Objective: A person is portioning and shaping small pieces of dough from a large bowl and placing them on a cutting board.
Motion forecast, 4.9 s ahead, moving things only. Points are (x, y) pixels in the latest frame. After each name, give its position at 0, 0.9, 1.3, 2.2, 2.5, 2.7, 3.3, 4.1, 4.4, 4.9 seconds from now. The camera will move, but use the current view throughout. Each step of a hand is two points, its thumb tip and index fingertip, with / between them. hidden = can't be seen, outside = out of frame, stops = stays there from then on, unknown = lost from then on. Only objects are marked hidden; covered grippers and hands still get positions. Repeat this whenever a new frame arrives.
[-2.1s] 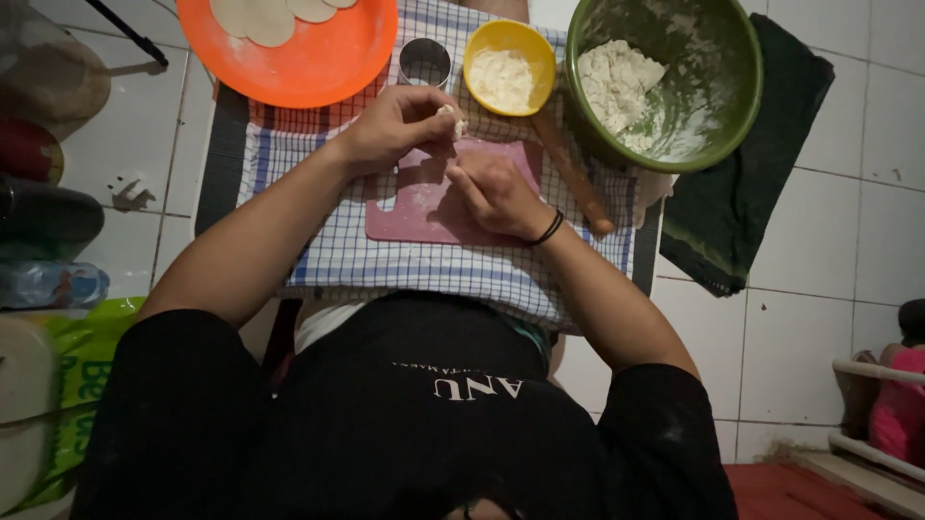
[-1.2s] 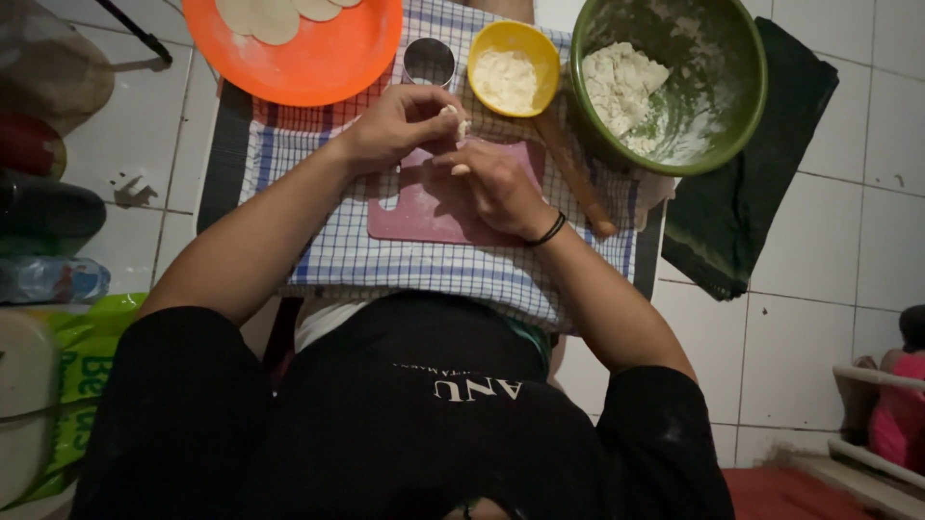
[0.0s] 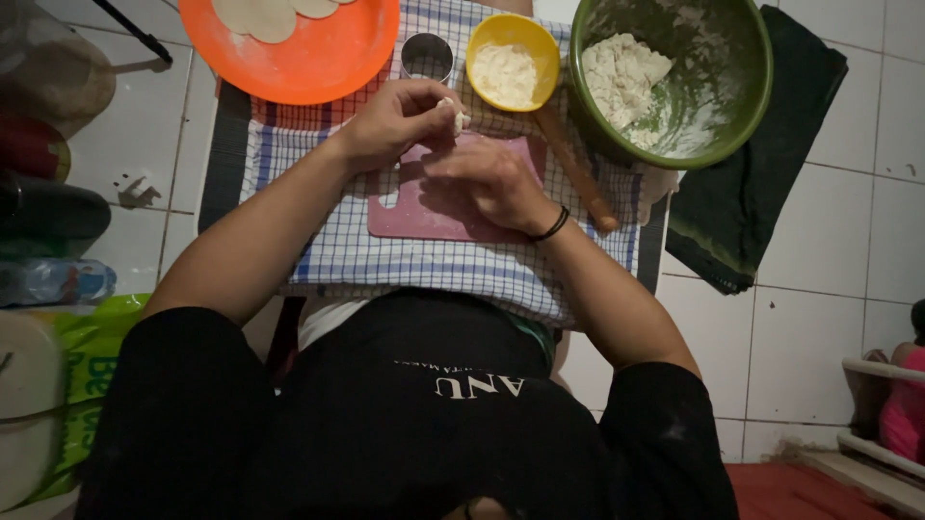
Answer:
small piece of white dough: (454, 113) (455, 119) (466, 112) (452, 176) (433, 178) (433, 159) (460, 200) (452, 224) (455, 193) (421, 204)
left hand: (450, 114)/(460, 114) (459, 134)/(460, 124) (462, 137)/(468, 124) (444, 106)/(467, 116) (430, 94)/(466, 115) stops
right hand: (448, 185)/(431, 173) (461, 148)/(461, 118) (468, 132)/(468, 120) (460, 183)/(451, 178) (444, 178)/(437, 174) (439, 167)/(430, 163) (471, 212)/(459, 198) (455, 231)/(447, 222) (462, 193)/(453, 193) (427, 216)/(416, 205)

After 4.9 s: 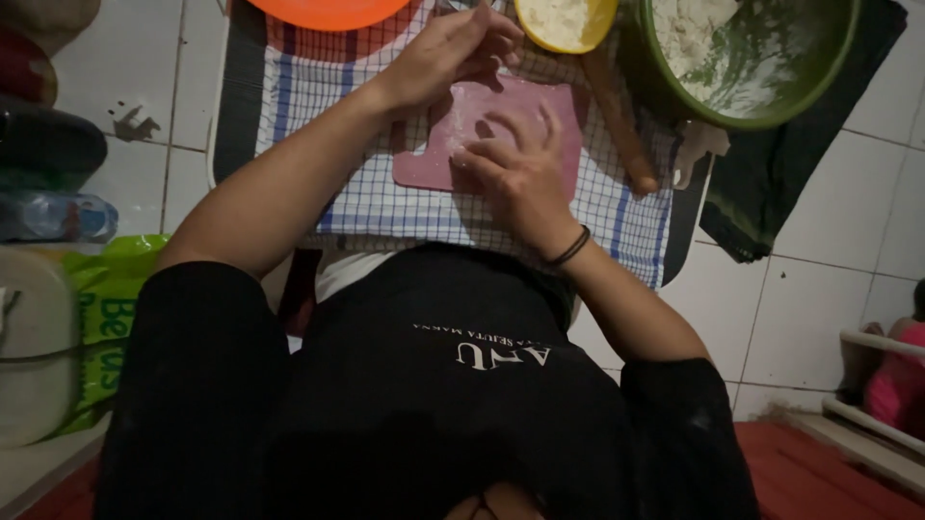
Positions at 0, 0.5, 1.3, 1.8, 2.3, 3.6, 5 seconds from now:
small piece of white dough: (458, 155) (508, 113) (504, 106) stops
left hand: (481, 15)/(522, 37) (478, 11)/(523, 38) (486, 11)/(520, 57) (488, 11)/(519, 50) (484, 13)/(518, 58) stops
right hand: (463, 169)/(452, 156) (520, 116)/(512, 78) (501, 120)/(498, 101) (499, 114)/(494, 121) (492, 134)/(489, 90) (504, 111)/(495, 111) (500, 124)/(493, 98)

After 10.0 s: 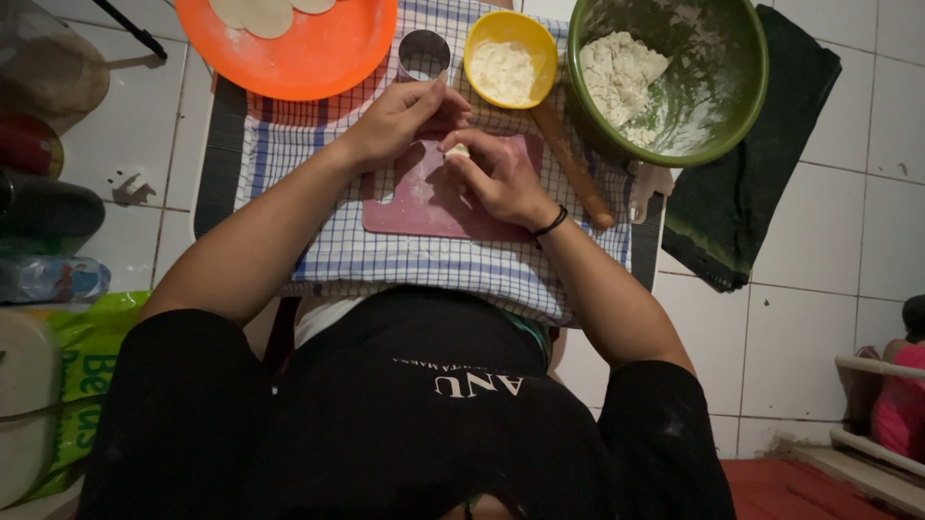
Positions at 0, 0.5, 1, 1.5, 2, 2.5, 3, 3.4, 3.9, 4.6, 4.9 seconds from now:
small piece of white dough: (457, 152) (447, 150) (447, 149) (451, 145) (455, 148) (456, 135) (458, 124) stops
left hand: (439, 87)/(466, 114) (441, 90)/(466, 114) (442, 91)/(465, 117) (441, 90)/(466, 117) (439, 89)/(466, 114) (458, 121)/(469, 114) (454, 127)/(466, 114) stops
right hand: (452, 162)/(442, 153) (446, 170)/(432, 136) (449, 167)/(438, 135) (451, 167)/(442, 133) (453, 163)/(442, 141) (456, 160)/(447, 116) (468, 136)/(473, 120) (460, 147)/(465, 142) (473, 141)/(477, 165) (464, 139)/(468, 157) (463, 138)/(480, 164)

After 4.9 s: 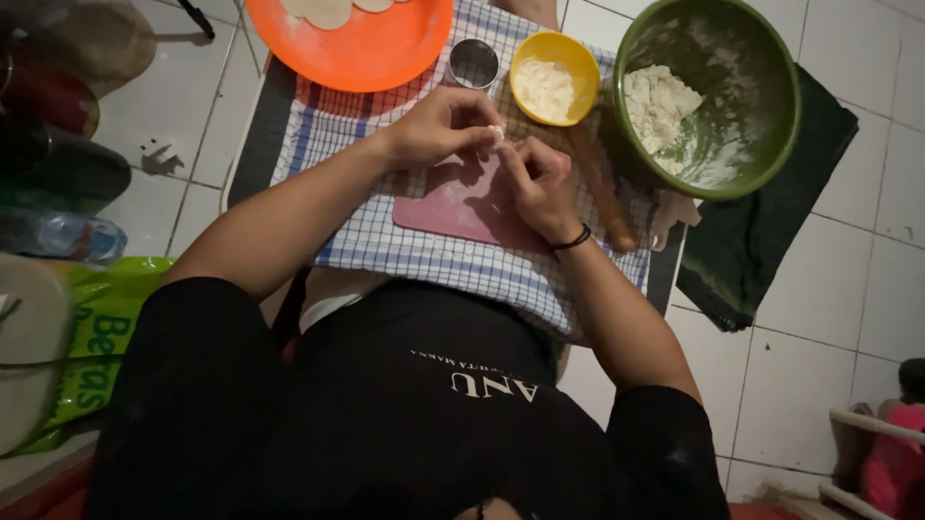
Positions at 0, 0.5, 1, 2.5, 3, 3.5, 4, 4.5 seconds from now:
small piece of white dough: (496, 134) (504, 141) hidden hidden (493, 166) (492, 166) (505, 152) (492, 153)
left hand: (494, 142)/(498, 134) (499, 144)/(501, 141) (498, 114)/(516, 120) (478, 77)/(519, 113) (487, 88)/(517, 124) stops
right hand: (503, 151)/(516, 178) (497, 160)/(499, 112) (529, 143)/(521, 124) (473, 172)/(470, 160) (494, 183)/(478, 157) (492, 170)/(482, 167) (491, 166)/(485, 150) (491, 163)/(474, 147)

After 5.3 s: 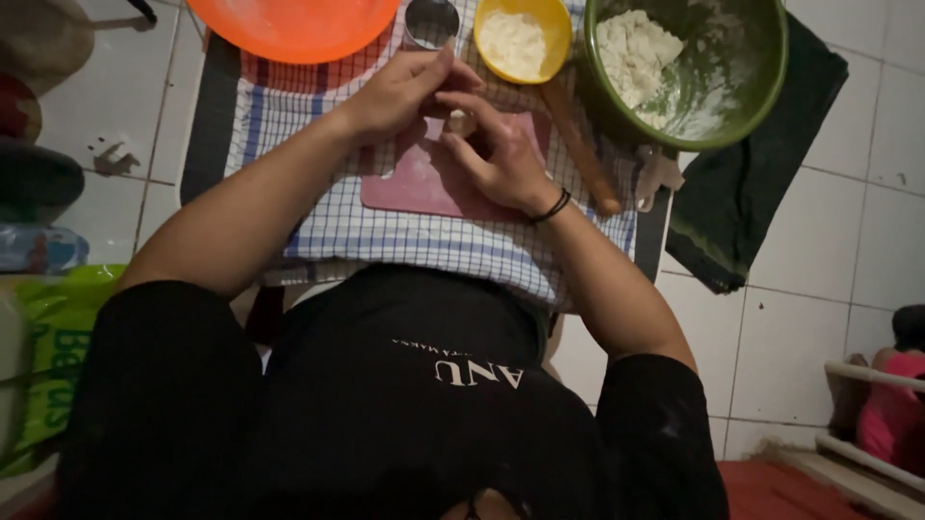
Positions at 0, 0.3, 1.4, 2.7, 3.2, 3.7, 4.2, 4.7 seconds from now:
small piece of white dough: (460, 123) (454, 128) (455, 131) (449, 138) (445, 140) (450, 136) (452, 131) (454, 125)
left hand: (445, 54)/(477, 87) (444, 52)/(478, 90) (447, 62)/(474, 94) (583, 286)/(637, 301) (589, 330)/(657, 365) (557, 223)/(600, 223) (471, 114)/(484, 97) (458, 88)/(478, 96)
right hand: (452, 141)/(440, 99) (447, 146)/(437, 124) (442, 146)/(437, 125) (441, 153)/(436, 130) (438, 155)/(433, 135) (452, 167)/(432, 122) (457, 134)/(445, 115) (454, 138)/(444, 117)

